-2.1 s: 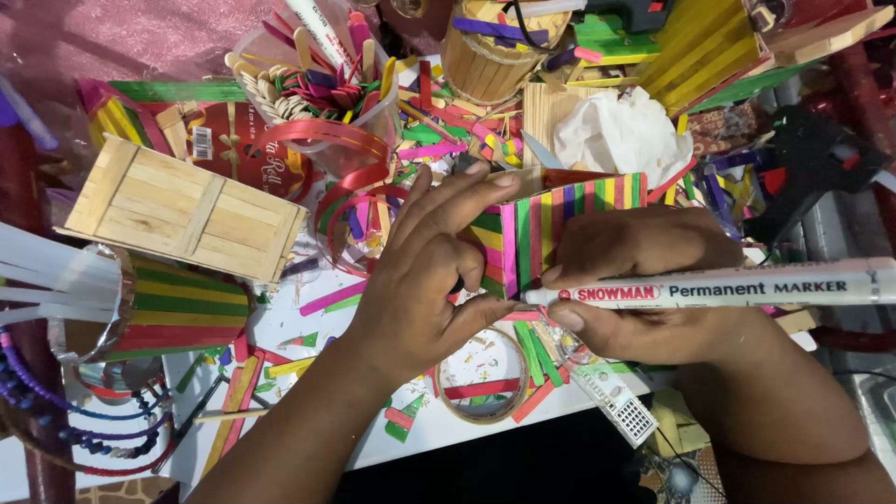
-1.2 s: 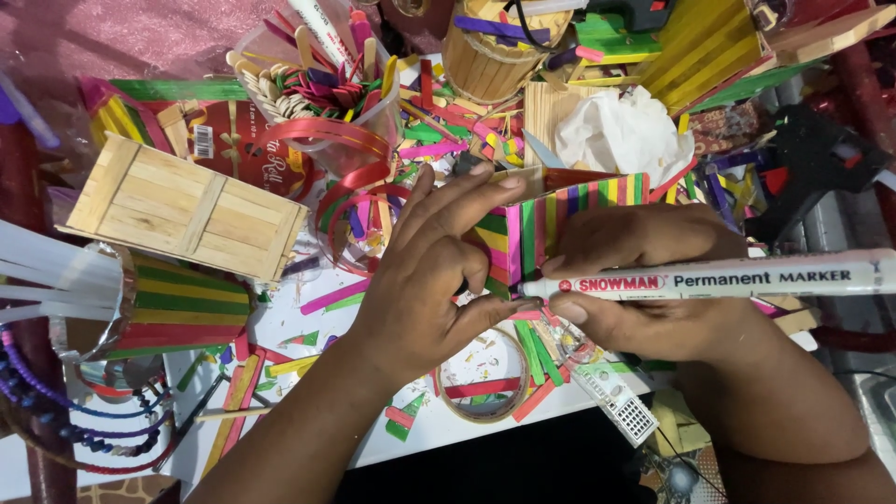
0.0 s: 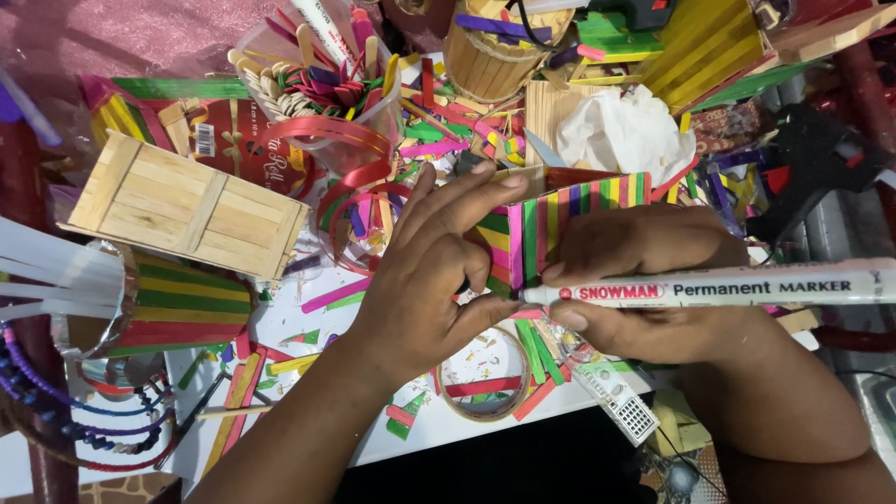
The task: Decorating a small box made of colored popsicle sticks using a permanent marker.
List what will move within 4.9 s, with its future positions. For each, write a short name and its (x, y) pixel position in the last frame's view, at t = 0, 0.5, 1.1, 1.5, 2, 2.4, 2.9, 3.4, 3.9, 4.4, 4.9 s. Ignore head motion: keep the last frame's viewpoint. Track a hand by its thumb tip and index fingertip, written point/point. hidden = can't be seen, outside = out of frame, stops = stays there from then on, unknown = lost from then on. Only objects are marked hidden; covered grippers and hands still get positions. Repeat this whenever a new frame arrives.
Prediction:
white Snowman permanent marker: (707, 288) (710, 291) (711, 284) (712, 283) (712, 279) (714, 273) (714, 269) (716, 273) (714, 270) (710, 265) (716, 284)
right hand: (551, 306)/(557, 278) (550, 314)/(554, 285) (552, 299)/(554, 271) (552, 305)/(557, 276) (552, 299)/(555, 270) (556, 298)/(552, 268) (560, 292)/(561, 256) (554, 296)/(552, 266) (561, 292)/(557, 259) (561, 284)/(557, 245) (571, 291)/(568, 264)

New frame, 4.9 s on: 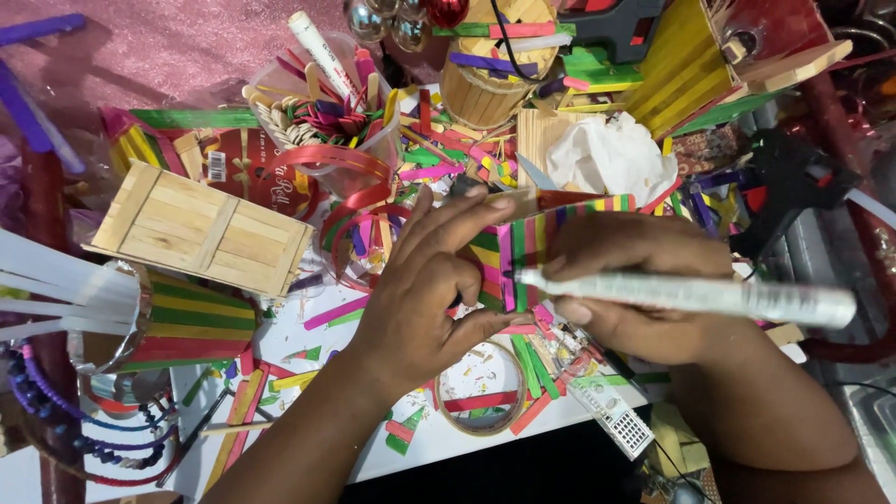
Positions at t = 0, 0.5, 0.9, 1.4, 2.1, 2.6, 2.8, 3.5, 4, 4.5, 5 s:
white Snowman permanent marker: (686, 294) (707, 287) (698, 290) (693, 290) (692, 279) (696, 274) (697, 273) (697, 260) stops
left hand: (519, 317)/(469, 302) (529, 328)/(469, 314) stops
right hand: (557, 303)/(553, 278) (575, 300)/(562, 270) (560, 296)/(551, 268) (557, 303)/(547, 273) (559, 288)/(555, 258) (563, 279)/(549, 255) (564, 282)/(552, 254) (571, 263)/(568, 236) (579, 264)/(570, 231) (572, 261)/(550, 227) (574, 267)/(561, 236)

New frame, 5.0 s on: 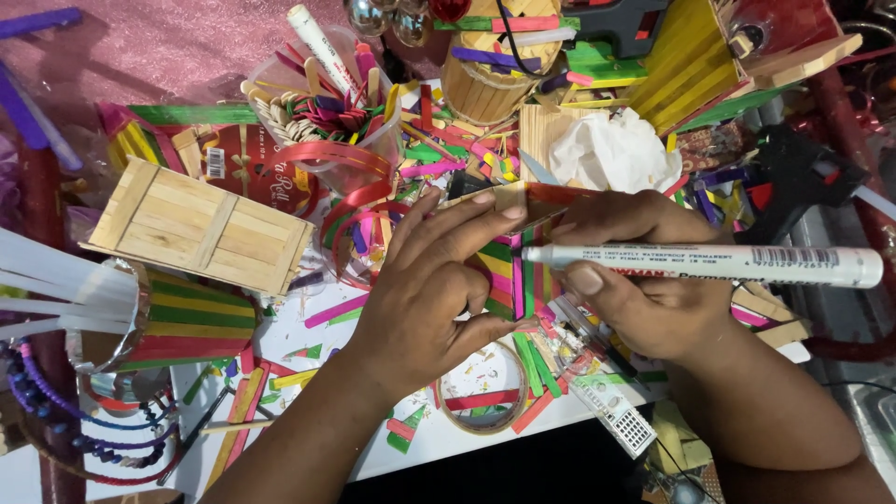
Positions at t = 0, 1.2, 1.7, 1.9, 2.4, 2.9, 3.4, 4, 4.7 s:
white Snowman permanent marker: (700, 262) (701, 261) (701, 266) (702, 270) (700, 267) (705, 270) (703, 276) stops
right hand: (578, 266)/(565, 234) (580, 264)/(564, 236) (567, 279)/(558, 253) (567, 285)/(561, 255) (571, 270)/(566, 244) (572, 281)/(562, 256) (566, 288)/(557, 264) (564, 292)/(552, 268) (562, 299)/(549, 275)

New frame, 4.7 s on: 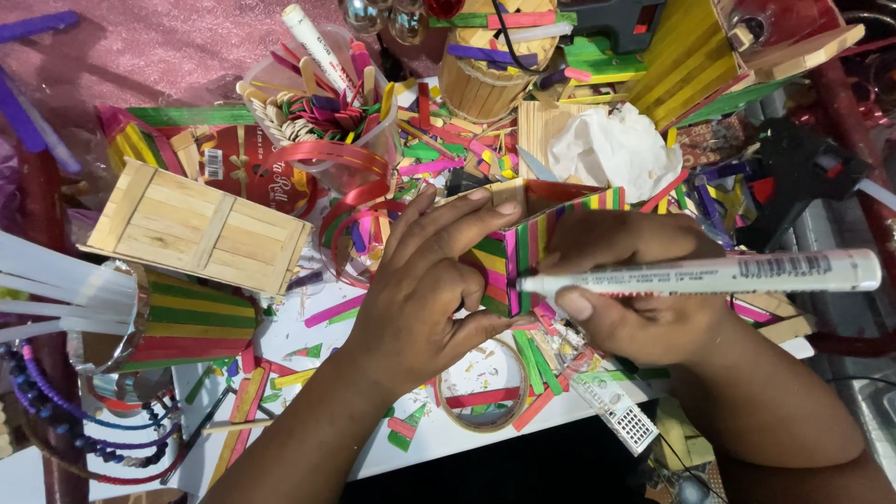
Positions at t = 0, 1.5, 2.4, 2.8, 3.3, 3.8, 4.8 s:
white Snowman permanent marker: (697, 277) (696, 258) (698, 272) (692, 288) (690, 293) (692, 285) (705, 266)
left hand: (532, 328)/(466, 311) (530, 325)/(469, 314) (528, 322)/(470, 311) (527, 322)/(465, 308) (520, 312)/(463, 307) (525, 320)/(462, 307) (529, 325)/(474, 315)
right hand: (559, 297)/(545, 272) (575, 256)/(560, 220) (563, 288)/(550, 264) (561, 311)/(544, 280) (556, 313)/(546, 280) (556, 304)/(538, 271) (574, 265)/(561, 226)

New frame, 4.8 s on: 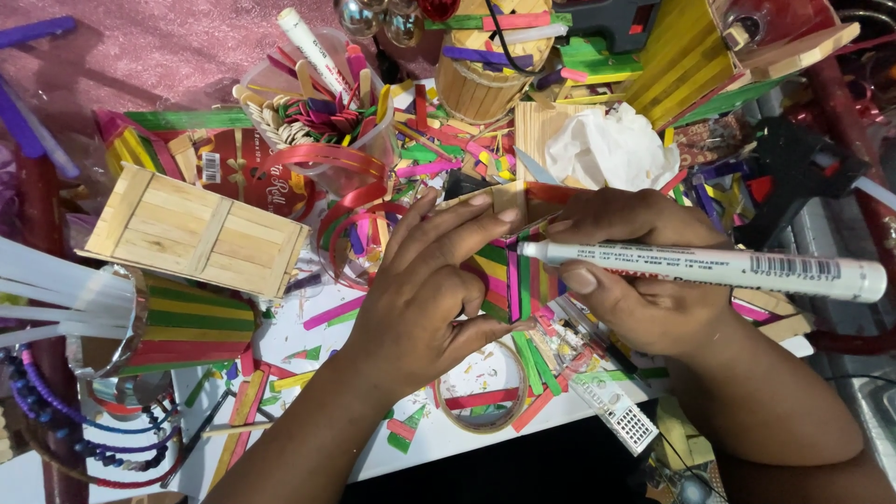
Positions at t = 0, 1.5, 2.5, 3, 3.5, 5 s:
right hand: (570, 267)/(556, 228) (573, 258)/(557, 225) (569, 252)/(563, 221) (569, 252)/(562, 219) (575, 251)/(570, 223) (559, 272)/(550, 259)

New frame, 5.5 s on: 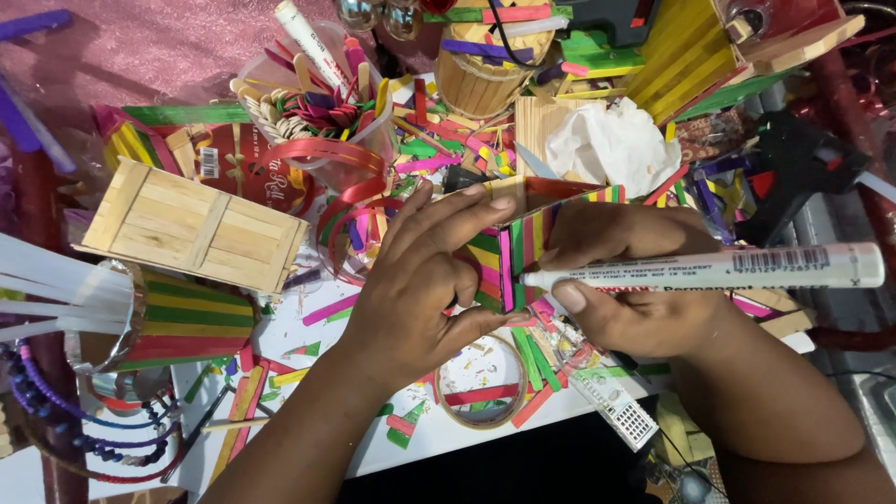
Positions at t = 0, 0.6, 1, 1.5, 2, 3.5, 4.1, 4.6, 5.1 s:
white Snowman permanent marker: (701, 272) (686, 290) (681, 288) (679, 282) (680, 277) (684, 269) (685, 260) (687, 254) (685, 251)
left hand: (525, 321)/(463, 308) (513, 311)/(455, 298) (512, 307)/(456, 297) (515, 311)/(457, 301) stops
right hand: (554, 287)/(544, 267) (549, 308)/(540, 284) (542, 306)/(536, 283) (547, 311)/(534, 275) (549, 302)/(538, 273) (552, 297)/(535, 263) (552, 275)/(544, 242) (559, 264)/(550, 234) (562, 263)/(552, 230)

